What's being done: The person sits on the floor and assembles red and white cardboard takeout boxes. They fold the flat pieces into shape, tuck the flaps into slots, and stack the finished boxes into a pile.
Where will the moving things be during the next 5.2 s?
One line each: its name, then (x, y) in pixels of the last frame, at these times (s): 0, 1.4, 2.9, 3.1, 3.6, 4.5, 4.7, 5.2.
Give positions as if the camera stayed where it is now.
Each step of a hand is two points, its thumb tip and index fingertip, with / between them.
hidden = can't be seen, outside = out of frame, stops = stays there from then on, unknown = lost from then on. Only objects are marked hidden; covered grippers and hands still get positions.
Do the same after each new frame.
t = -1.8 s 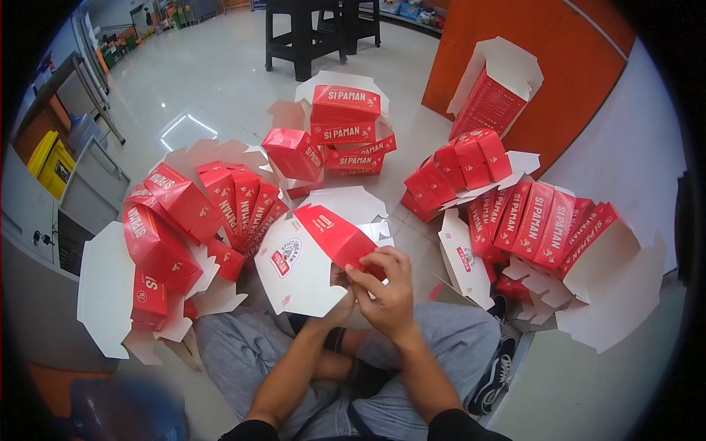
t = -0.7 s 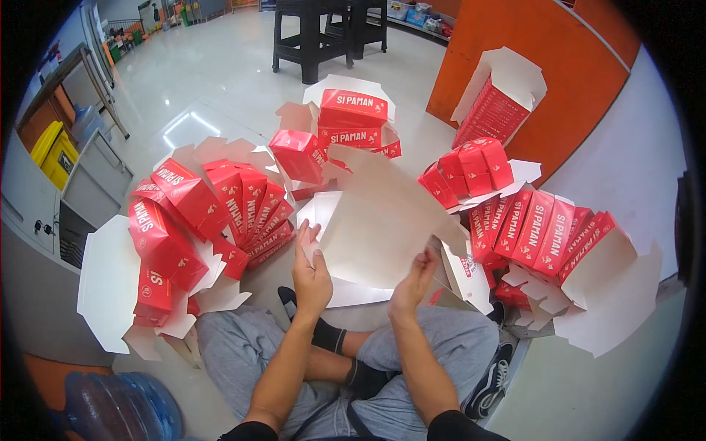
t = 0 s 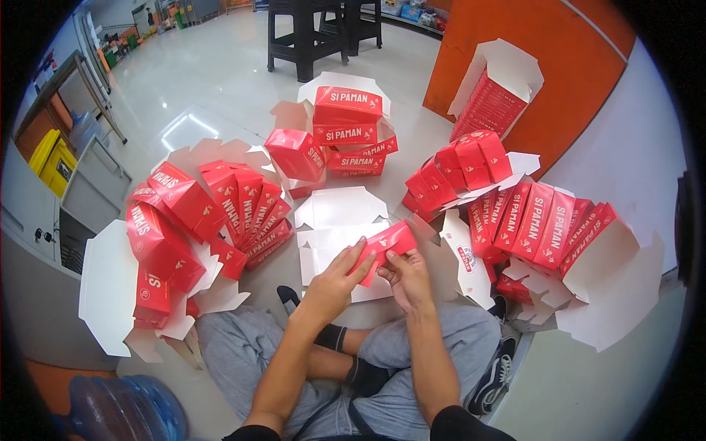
red and white takeout box: (388, 251) (381, 261) (372, 268) (359, 261) (363, 253) (390, 212) (369, 178) (277, 128)
red and white takeout box (initially a flat blank): (336, 232) (336, 232) (336, 232) (336, 232) (336, 232) (336, 232) (312, 275) (306, 259)
left hand: (347, 279)/(375, 253) (355, 274)/(351, 242) (349, 263)/(341, 244) (338, 251)/(329, 234) (334, 250)/(331, 245) (318, 250)/(314, 249) (329, 269)/(305, 258) (320, 275)/(311, 265)
right hand: (390, 251)/(388, 241) (371, 257)/(383, 239) (353, 267)/(353, 266) (345, 270)/(333, 264) (343, 293)/(334, 281) (383, 258)/(379, 240) (365, 237)/(353, 217) (333, 176)/(328, 154)

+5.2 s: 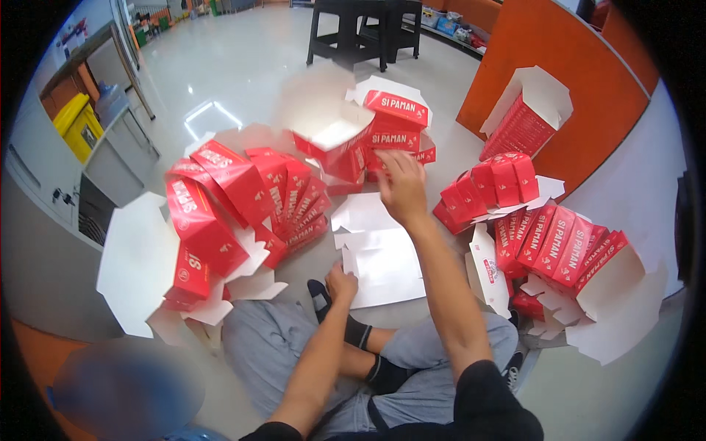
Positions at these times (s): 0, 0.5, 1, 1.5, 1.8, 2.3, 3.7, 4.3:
red and white takeout box (initially a flat blank): (377, 251) (397, 255) (398, 248) (399, 249) (403, 249) (397, 245) (410, 237) (427, 246)
left hand: (352, 274)/(344, 263) (356, 279)/(349, 259) (373, 287)/(367, 267) (381, 309)/(365, 282) (379, 303)/(363, 285) (386, 282)/(368, 265) (387, 240)/(395, 242) (411, 262)/(418, 263)
right hand: (386, 179)/(385, 156) (413, 275)/(427, 264) (380, 285)/(407, 267) (381, 283)/(407, 266) unknown

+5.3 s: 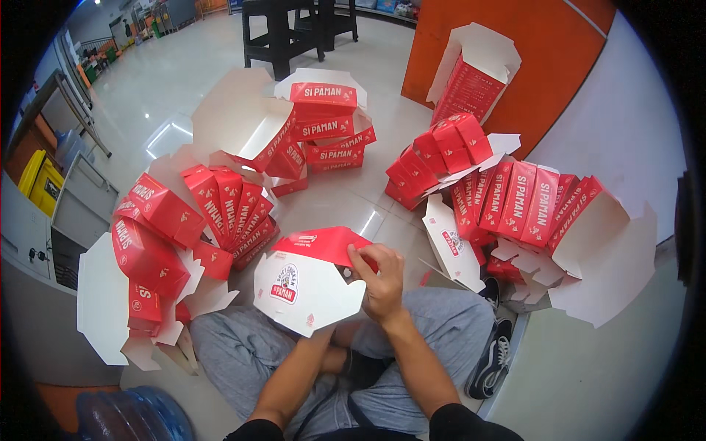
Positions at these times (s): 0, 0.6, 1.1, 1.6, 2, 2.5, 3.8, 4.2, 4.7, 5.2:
red and white takeout box (initially a flat blank): (314, 273) (306, 275) (320, 264) (371, 217) (365, 246) (373, 250) (373, 256) (374, 265) (373, 269) (351, 267)
left hand: (346, 287)/(345, 274) (338, 283)/(335, 265) (343, 260)/(345, 254) (317, 249)/(280, 229) (314, 261)/(329, 230) (343, 276)/(359, 254) (348, 264)/(344, 240) (346, 264)/(342, 242) (347, 263)/(340, 244) (320, 256)/(317, 251)
right hand: (349, 273)/(352, 250) (352, 274)/(349, 252) (351, 270)/(359, 252) (415, 248)/(412, 241) (356, 262)/(357, 258) (373, 248)/(372, 238) (368, 254)/(381, 231) (370, 256)/(367, 248) (356, 264)/(359, 261) (343, 272)/(339, 265)

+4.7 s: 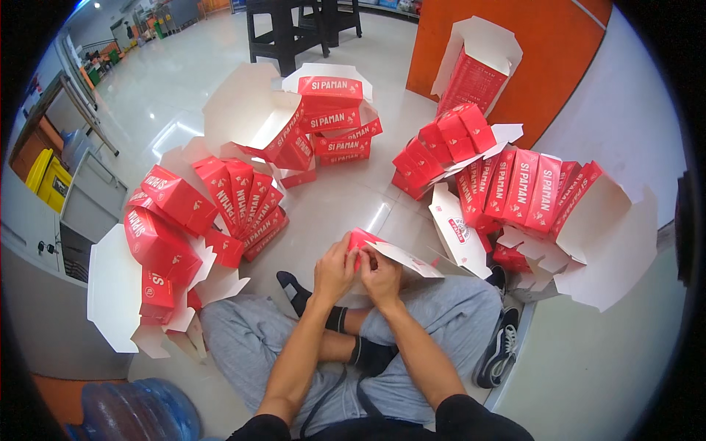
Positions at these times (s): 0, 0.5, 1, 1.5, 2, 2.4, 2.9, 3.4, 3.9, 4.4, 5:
red and white takeout box (initially a flat blank): (381, 256) (359, 255) (348, 255) (354, 255) (341, 230) (336, 233) (341, 216) (339, 214) (335, 216) (340, 217) (357, 232)
left hand: (355, 250)/(348, 232) (329, 244)/(325, 241) (321, 254)/(304, 252) (323, 258)/(314, 253) (319, 251)/(323, 249) (313, 253)/(326, 252) (327, 256)/(304, 230) (337, 261)/(299, 225) (336, 267)/(287, 222) (342, 268)/(295, 224) (355, 290)/(305, 224)
right hand: (364, 251)/(366, 248) (351, 259)/(347, 253) outside outside unknown

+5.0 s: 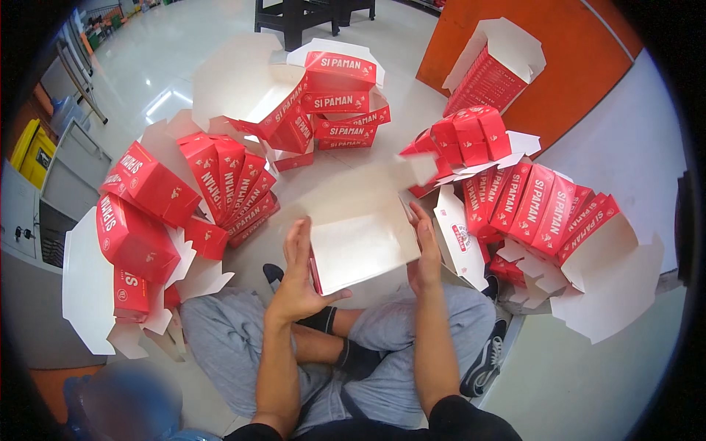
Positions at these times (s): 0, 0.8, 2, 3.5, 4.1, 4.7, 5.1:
red and white takeout box (initially a flat blank): (359, 232) (339, 247) (316, 246) hidden hidden hidden hidden
red and white takeout box: (604, 265) (604, 265) (397, 225) (318, 240) (311, 232) stops
left hand: (350, 295)/(302, 218) (295, 238)/(305, 229) (301, 252)/(302, 236) (344, 281)/(362, 258) (336, 276)/(350, 264) (327, 284)/(337, 279) (326, 283)/(332, 276)
right hand: (423, 221)/(408, 206) (381, 227)/(373, 226) (393, 306)/(371, 292) (353, 256)/(352, 244) (348, 255)/(352, 246) (346, 259)/(350, 249) (340, 263)/(345, 251)

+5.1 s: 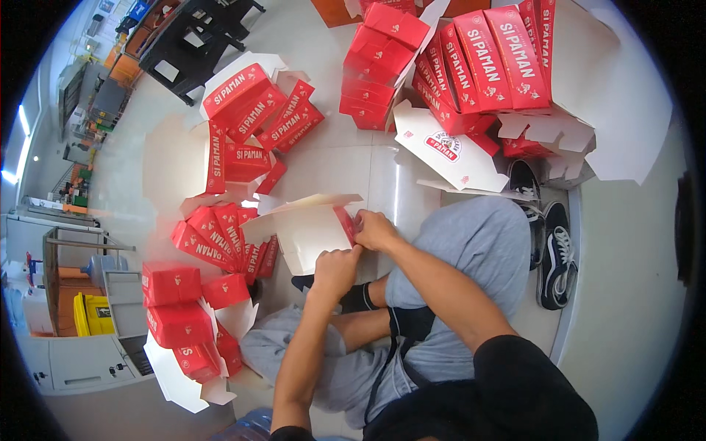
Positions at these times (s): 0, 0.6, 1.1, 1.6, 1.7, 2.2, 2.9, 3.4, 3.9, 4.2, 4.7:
red and white takeout box: (311, 232) (306, 243) (307, 242) (308, 240) (321, 242) (325, 235) (339, 230) (342, 231) hidden hidden hidden
red and white takeout box: (398, 24) (398, 24) (398, 24) (398, 24) (398, 24) (398, 24) (405, 28) outside (343, 219) (333, 219) (314, 227)
left hand: (351, 263)/(353, 255) (347, 223)/(339, 232) (350, 225)/(343, 232) (345, 222)/(342, 228) (301, 233)/(297, 236) (296, 249)/(296, 252) (309, 248)/(304, 243) (313, 245)/(303, 241) (308, 245)/(303, 237) (303, 248)/(297, 239) (352, 255)/(346, 217)
right hand: (358, 237)/(359, 223) (356, 230)/(357, 227) (359, 230)/(358, 228) (353, 221)/(361, 231) (346, 224)/(359, 233) (354, 224)/(366, 229) (376, 16)/outside outside (386, 262)/(378, 259) (372, 251)/(368, 248) (359, 242)/(350, 233)

